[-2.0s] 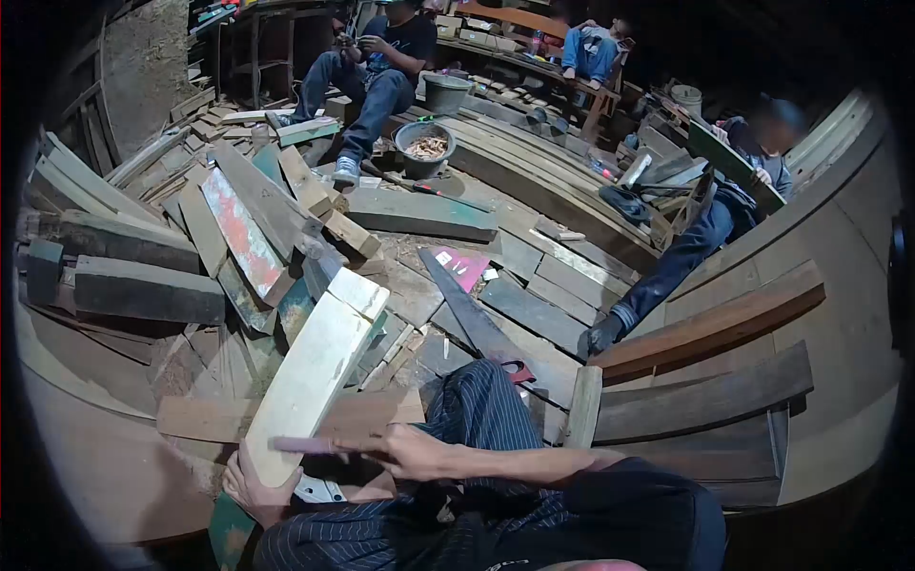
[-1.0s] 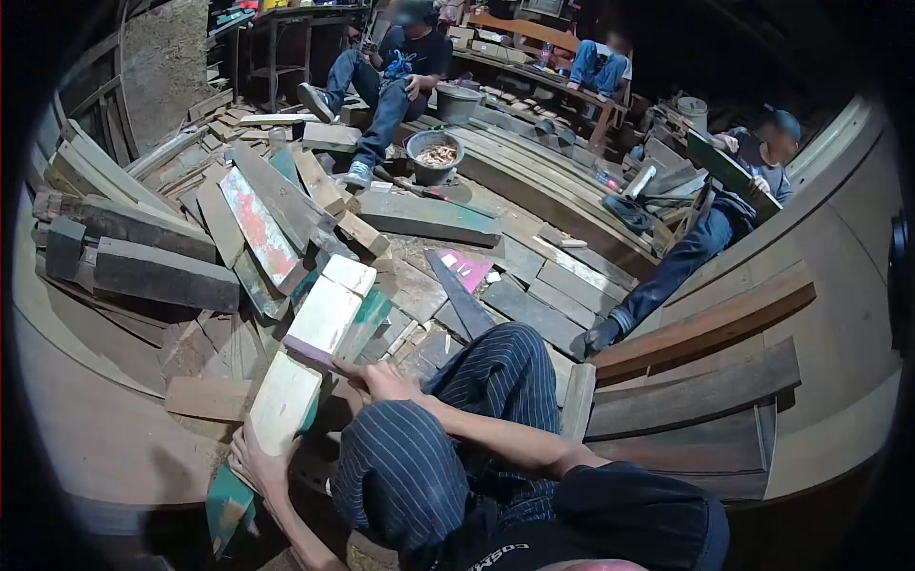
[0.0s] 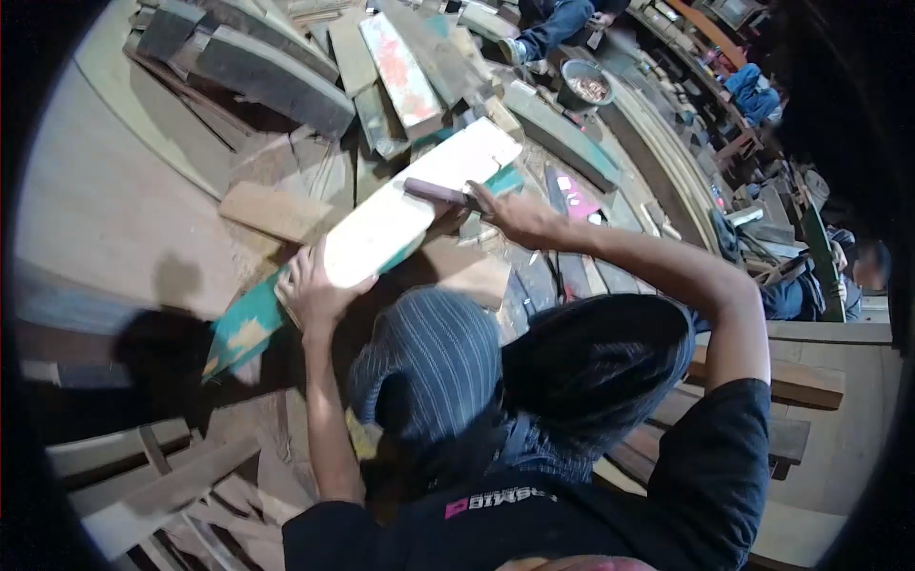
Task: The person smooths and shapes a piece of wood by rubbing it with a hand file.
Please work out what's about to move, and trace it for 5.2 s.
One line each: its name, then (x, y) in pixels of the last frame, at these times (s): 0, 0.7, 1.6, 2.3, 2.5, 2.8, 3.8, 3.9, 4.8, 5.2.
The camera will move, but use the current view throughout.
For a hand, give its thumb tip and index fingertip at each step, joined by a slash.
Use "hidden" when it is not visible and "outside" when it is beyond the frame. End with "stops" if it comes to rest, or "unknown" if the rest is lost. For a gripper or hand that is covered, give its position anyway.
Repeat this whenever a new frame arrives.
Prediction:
purple sanding file with wooden handle: (449, 196) (421, 222) (432, 225) (437, 201) (476, 160) (427, 234) (464, 187) (443, 189) (301, 199) (323, 207)
pale cream wooden plank: (407, 204) (419, 199) (447, 189) (442, 192) (439, 196) (443, 192) stops
left hand: (371, 281)/(323, 237) (373, 279)/(325, 232) (407, 273)/(347, 224) (406, 271)/(334, 218) (405, 272)/(331, 220) (406, 272)/(330, 218) (400, 274)/(340, 223) (400, 272)/(345, 221) (396, 276)/(353, 238) (381, 283)/(347, 246)
right hand: (486, 222)/(476, 183) (470, 253)/(445, 224) (473, 243)/(459, 212) (459, 248)/(441, 216) (475, 235)/(463, 195) (470, 248)/(452, 221) (492, 222)/(491, 194) (481, 220)/(476, 193) (321, 192)/(332, 190) (349, 210)/(353, 199)

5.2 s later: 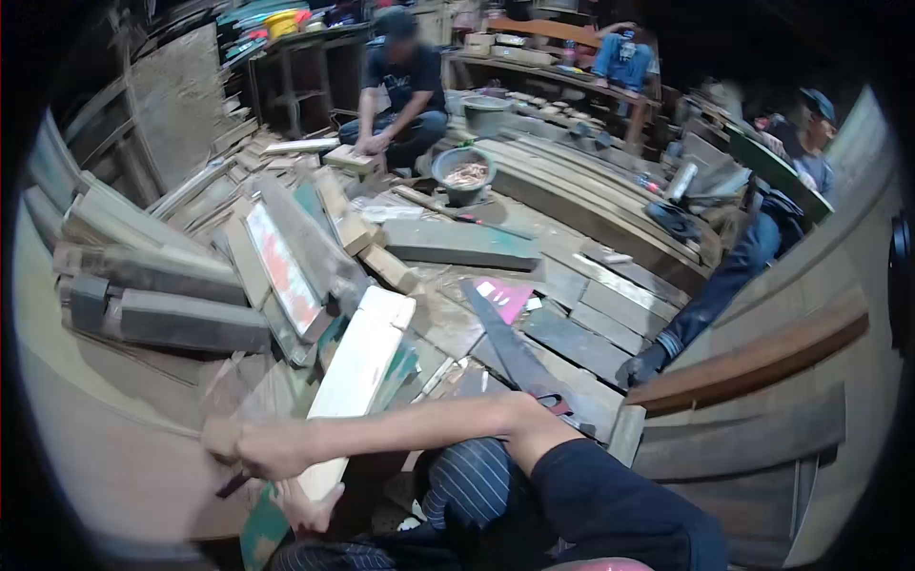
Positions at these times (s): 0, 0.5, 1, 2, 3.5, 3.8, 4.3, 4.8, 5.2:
purple sanding file with wooden handle: (236, 480) (243, 480) (249, 476) (262, 448) (282, 448) (285, 444) (289, 440) (296, 435) (293, 432)
pale cream wooden plank: (352, 383) (354, 386) (351, 387) (342, 403) stops
right hand: (254, 476)/(255, 463) (268, 480)/(263, 467) (276, 456)/(275, 447) (269, 445)/(280, 437) (295, 436)/(303, 425) (297, 435)/(301, 421) (296, 433)/(307, 415) (319, 424)/(323, 415) (325, 425)/(328, 417)

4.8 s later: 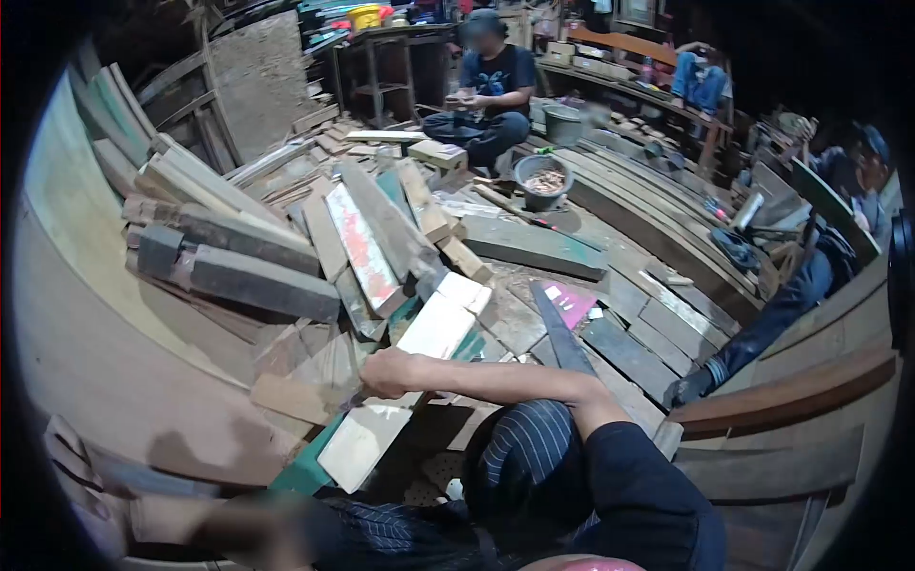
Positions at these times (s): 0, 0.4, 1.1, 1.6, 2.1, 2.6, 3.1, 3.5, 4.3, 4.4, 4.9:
purple sanding file with wooden handle: (357, 397) (354, 395) (350, 392) (354, 389) (363, 369) (428, 358) (435, 332) (403, 409) (399, 340) (368, 348) (304, 386)
right hand: (383, 389)/(388, 382) (386, 393)/(390, 386) (384, 403)/(397, 394) (374, 396)/(396, 391) (384, 391)/(370, 355) (464, 387)/(444, 362) (461, 369)/(448, 342) (446, 423)/(420, 405) (434, 357)/(418, 317) (405, 359)/(385, 324) (337, 394)/(334, 374)

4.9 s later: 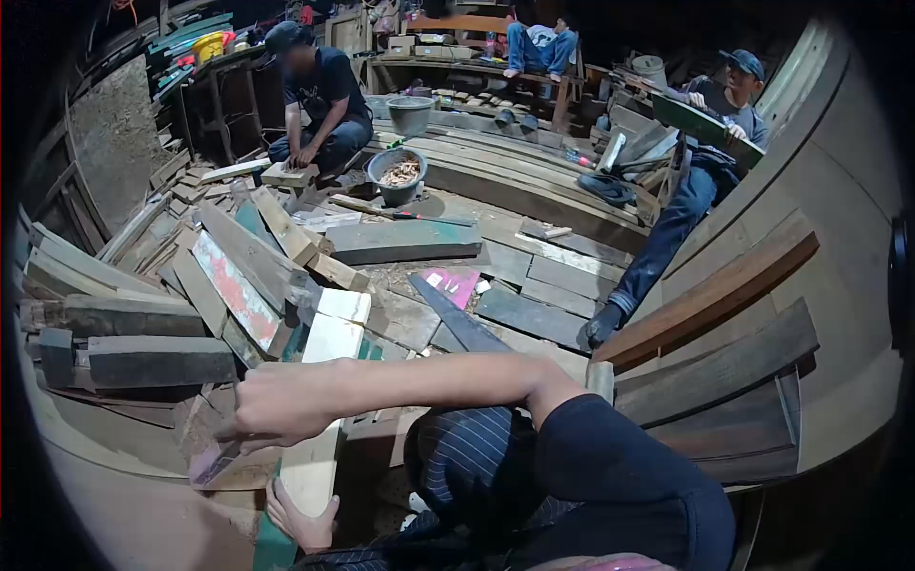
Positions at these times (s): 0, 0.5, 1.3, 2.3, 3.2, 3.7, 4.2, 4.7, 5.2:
purple sanding file with wooden handle: (219, 457) (245, 455) (256, 461) (264, 431) (275, 419) (271, 420) (267, 418) (271, 410) (275, 411)
right hand: (252, 455)/(241, 434) (274, 450)/(266, 432) (282, 454)/(267, 434) (291, 426)/(271, 404) (292, 410)/(285, 392) (290, 411)/(278, 392) (286, 408)/(275, 390) (286, 403)/(278, 383) (293, 399)/(289, 381)

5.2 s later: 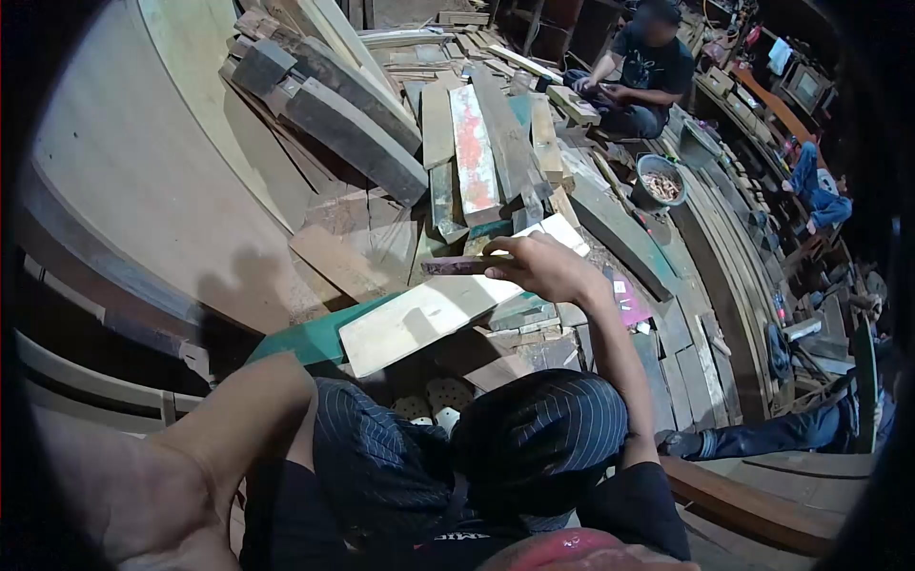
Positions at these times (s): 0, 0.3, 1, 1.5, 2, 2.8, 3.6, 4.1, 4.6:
purple sanding file with wooden handle: (463, 266) (471, 265) (478, 269) (484, 273) (491, 279) (485, 290) (472, 317) (487, 324) (499, 322)
right hand: (491, 272)/(495, 257) (493, 272)/(495, 254) (493, 278)/(493, 256) (497, 282)/(497, 263) (501, 288)/(502, 261) (501, 292)/(500, 281) (494, 337)/(497, 304) (502, 350)/(512, 327) (509, 348)/(523, 324)

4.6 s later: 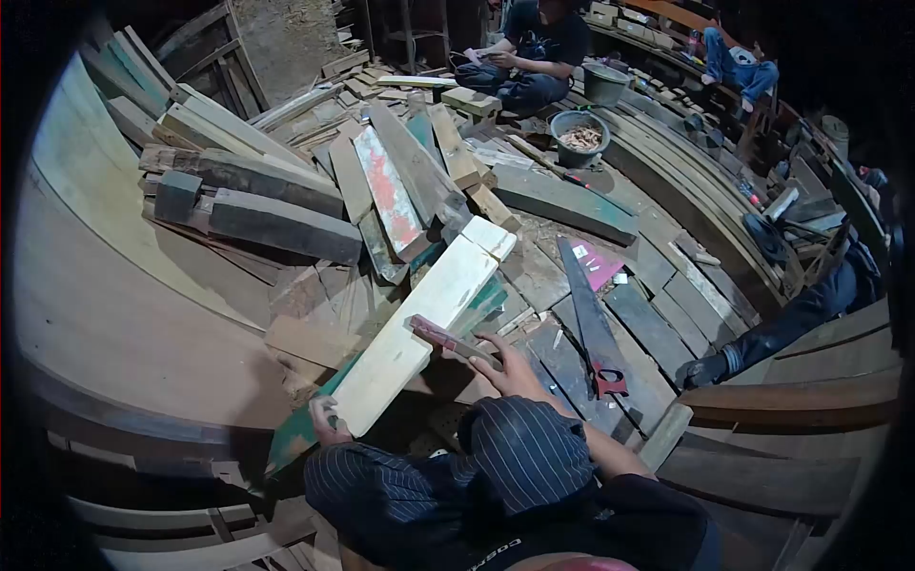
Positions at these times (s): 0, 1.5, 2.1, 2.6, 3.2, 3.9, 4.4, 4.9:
purple sanding file with wooden handle: (452, 343) (450, 323) (444, 315) (460, 306) (419, 343) (417, 370) (415, 357) (437, 322)
left hand: (333, 414)/(334, 405) (388, 407)/(345, 375) (392, 409)/(343, 379) stops
right hand: (470, 362)/(477, 335) (472, 352)/(467, 319) (453, 352)/(447, 332) (469, 331)/(474, 310) (449, 358)/(443, 339) (439, 379)/(428, 363) (449, 364)/(443, 339) (452, 351)/(454, 328)

